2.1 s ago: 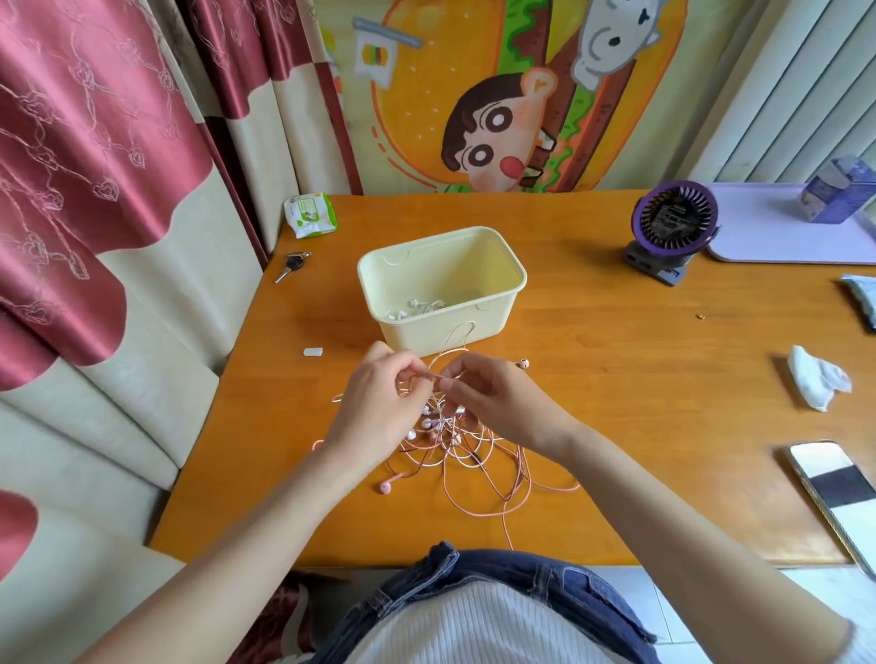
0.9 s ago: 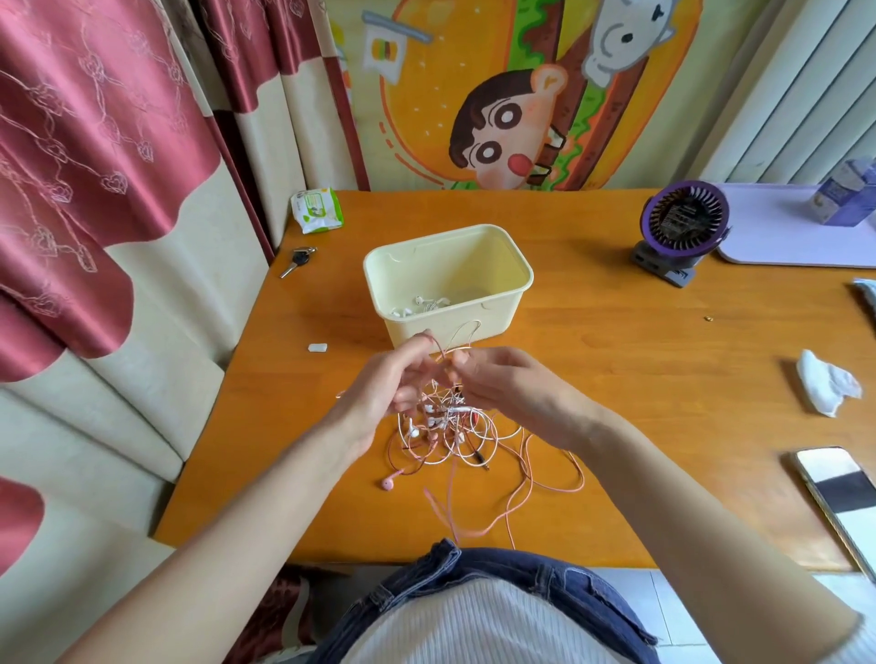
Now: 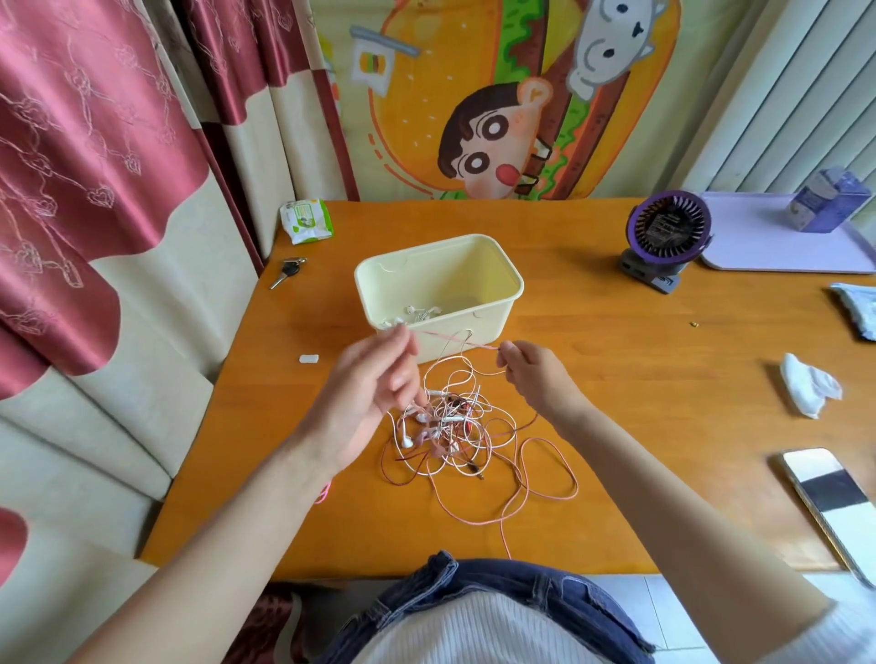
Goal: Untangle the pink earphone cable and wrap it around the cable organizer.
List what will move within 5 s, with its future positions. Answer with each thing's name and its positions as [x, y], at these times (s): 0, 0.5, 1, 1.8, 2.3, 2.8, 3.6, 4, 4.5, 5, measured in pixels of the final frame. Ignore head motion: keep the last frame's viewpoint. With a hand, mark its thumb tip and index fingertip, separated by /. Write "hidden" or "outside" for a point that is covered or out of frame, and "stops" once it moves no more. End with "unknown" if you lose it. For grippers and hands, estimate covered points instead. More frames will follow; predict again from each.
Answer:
pale pink wired earphones: [465, 376] [490, 441] [455, 397] [453, 352] [426, 390] [426, 399] [377, 383] [344, 415] [377, 417] [330, 408]
left hand: [408, 329]/[425, 354] [405, 350]/[416, 371] [449, 384]/[468, 396] [325, 285]/[366, 291] [280, 307]/[304, 295] [402, 377]/[413, 403] [341, 334]/[369, 306] [331, 357]/[359, 348] [370, 403]/[401, 401] [293, 367]/[320, 341]
right hand: [503, 342]/[498, 371] [519, 365]/[515, 390] [450, 349]/[445, 377] [510, 360]/[497, 369] [474, 407]/[464, 428] [439, 391]/[433, 409] [409, 383]/[399, 406] [409, 432]/[398, 452] [409, 375]/[406, 403] [393, 428]/[387, 456]

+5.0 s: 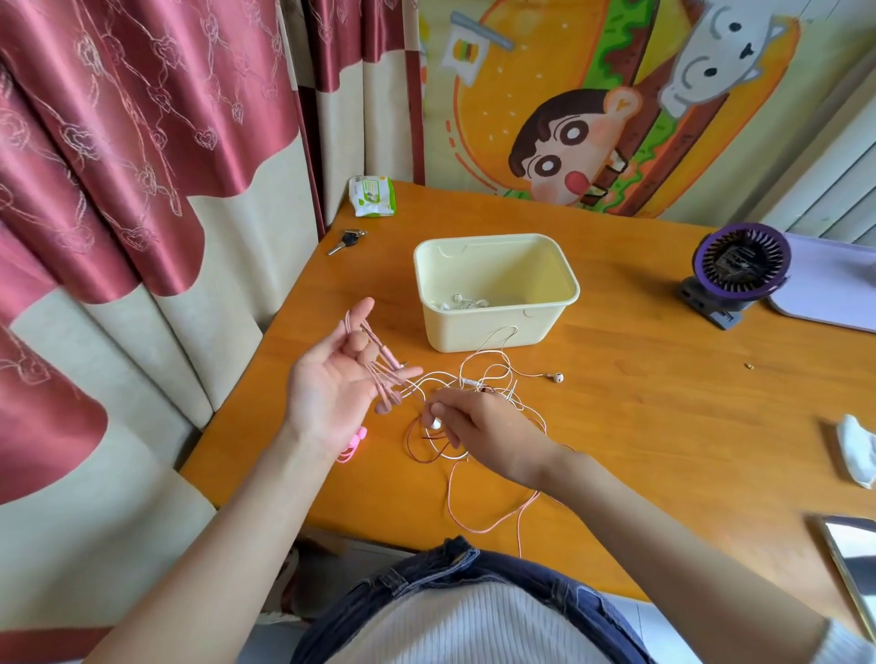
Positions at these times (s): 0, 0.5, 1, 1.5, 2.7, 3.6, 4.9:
pale pink wired earphones: [381, 370] [424, 404] [392, 360] [396, 390] [413, 384] [389, 370] [382, 331]
left hand: [354, 325]/[385, 304] [419, 394]/[430, 425] [373, 323]/[406, 298] [407, 356]/[433, 363] [414, 357]/[438, 375] [372, 327]/[404, 315] [377, 289]/[407, 274]
right hand: [435, 401]/[425, 426] [459, 351]/[459, 378] [437, 378]/[442, 408] [425, 415]/[418, 431] [430, 413]/[422, 428] [437, 411]/[439, 438] [436, 381]/[433, 415]

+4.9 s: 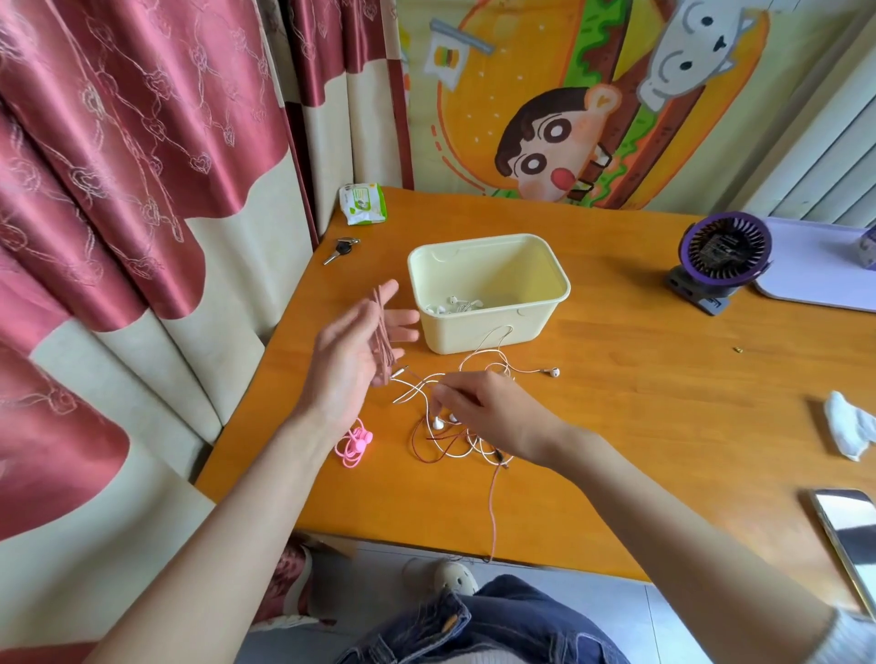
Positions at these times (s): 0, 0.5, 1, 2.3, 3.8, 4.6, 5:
pale pink wired earphones: [383, 342] [424, 404] [393, 343] [380, 320] [373, 338] [396, 389] [378, 332]
left hand: [376, 303]/[404, 287] [438, 384]/[456, 410] [375, 311]/[406, 276] [360, 279]/[400, 258] [356, 301]/[399, 278] [412, 378]/[449, 387] [359, 295]/[398, 270]
right hand: [437, 386]/[436, 419] [445, 346]/[459, 368] [432, 370]/[435, 407] [427, 353]/[434, 387] [416, 381]/[419, 419] [442, 323]/[451, 352] [416, 374]/[419, 411]

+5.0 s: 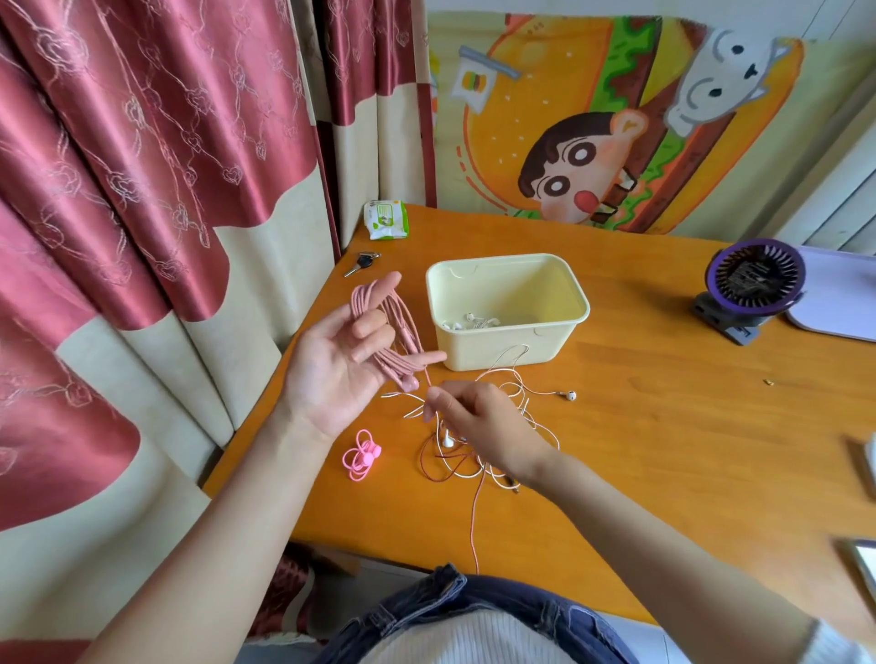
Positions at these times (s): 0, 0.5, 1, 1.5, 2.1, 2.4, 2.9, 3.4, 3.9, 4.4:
pale pink wired earphones: [390, 342] [413, 376] [411, 377] [383, 344] [427, 426] [412, 381] [401, 382] [434, 465] [467, 485] [454, 478]
left hand: [373, 305]/[413, 280] [414, 360]/[437, 382] [414, 351]/[453, 348] [373, 310]/[414, 295] [441, 405]/[482, 424] [403, 345]/[451, 336] [407, 344]/[435, 345] [466, 431]/[462, 482] [465, 438]/[477, 475] [437, 430]/[440, 456]
right hand: [426, 387]/[427, 425] [435, 391]/[427, 417] [459, 356]/[460, 389] [435, 404]/[430, 436] [468, 367]/[471, 394] [454, 383]/[462, 422] [433, 441]/[416, 458] [469, 416]/[461, 420] [466, 461]/[466, 466] [447, 437]/[443, 462]

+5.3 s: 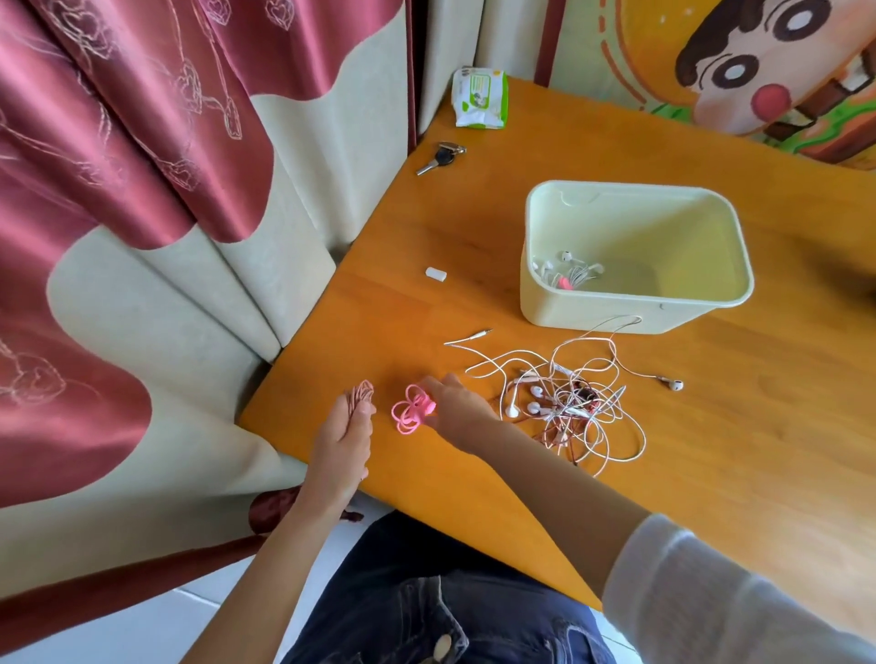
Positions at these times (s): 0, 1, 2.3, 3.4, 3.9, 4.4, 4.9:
pale pink wired earphones: [361, 400] [417, 406] [405, 382] [413, 389] [426, 384] [435, 382] [415, 377]
bunch of bright pink cable ties: [412, 408] [442, 402] [496, 371] [456, 369] [476, 365] [488, 360] [469, 407]
single bright pink cable tie: hidden hidden [422, 404] [438, 389] [446, 416] [453, 399] [430, 383]
left hand: [365, 400]/[372, 421] [450, 399]/[450, 400] [412, 368]/[425, 386] [447, 390]/[445, 393] [457, 387]/[453, 398] [456, 376]/[456, 391] [431, 360]/[432, 383]
right hand: [420, 413]/[419, 380] [429, 416]/[436, 389] [490, 383]/[482, 384] [451, 380]/[435, 387] [459, 379]/[453, 384] [471, 376]/[458, 382] [482, 410]/[476, 386]

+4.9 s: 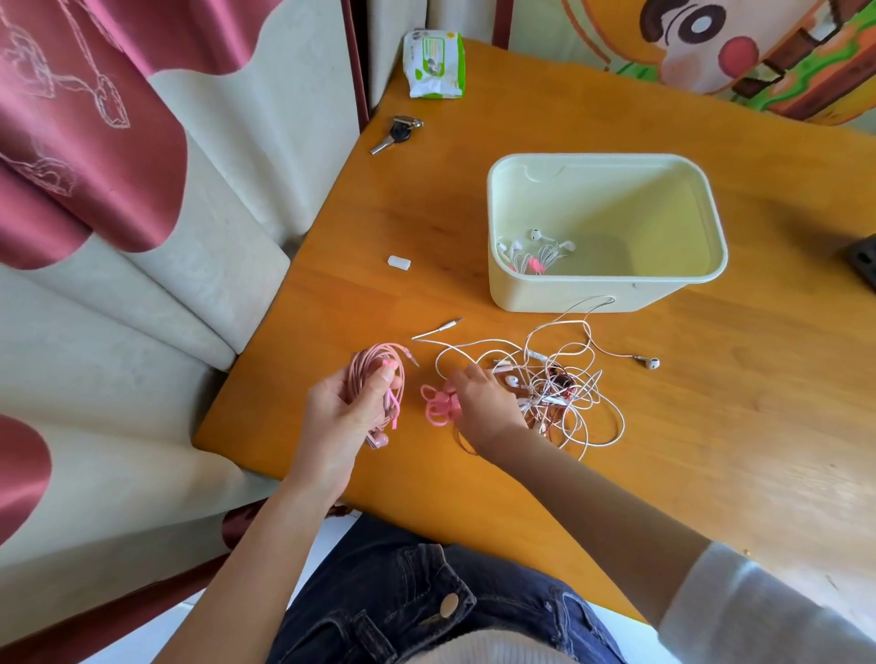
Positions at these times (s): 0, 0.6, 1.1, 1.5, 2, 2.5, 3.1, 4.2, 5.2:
pale pink wired earphones: [375, 385] [379, 403] [390, 385] [380, 383] [382, 388] [385, 389] [382, 399] [383, 383] [402, 413]
single bright pink cable tie: [393, 389] [403, 401] [410, 373] [410, 383] [409, 390] [412, 389] [412, 408] [405, 392] [430, 400]
left hand: [392, 365]/[394, 389] [403, 380]/[404, 406] [410, 358]/[399, 403] [412, 367]/[401, 387] [415, 375]/[409, 401] [415, 372]/[409, 403] [414, 380]/[401, 415] [391, 348]/[415, 367] [434, 394]/[431, 402]
right hand: [456, 406]/[448, 381] [405, 380]/[398, 364] [420, 367]/[422, 364] [422, 368]/[409, 352] [421, 372]/[414, 362] [425, 371]/[421, 360] [413, 386]/[414, 378] [428, 385]/[418, 394] [436, 392]/[434, 383]

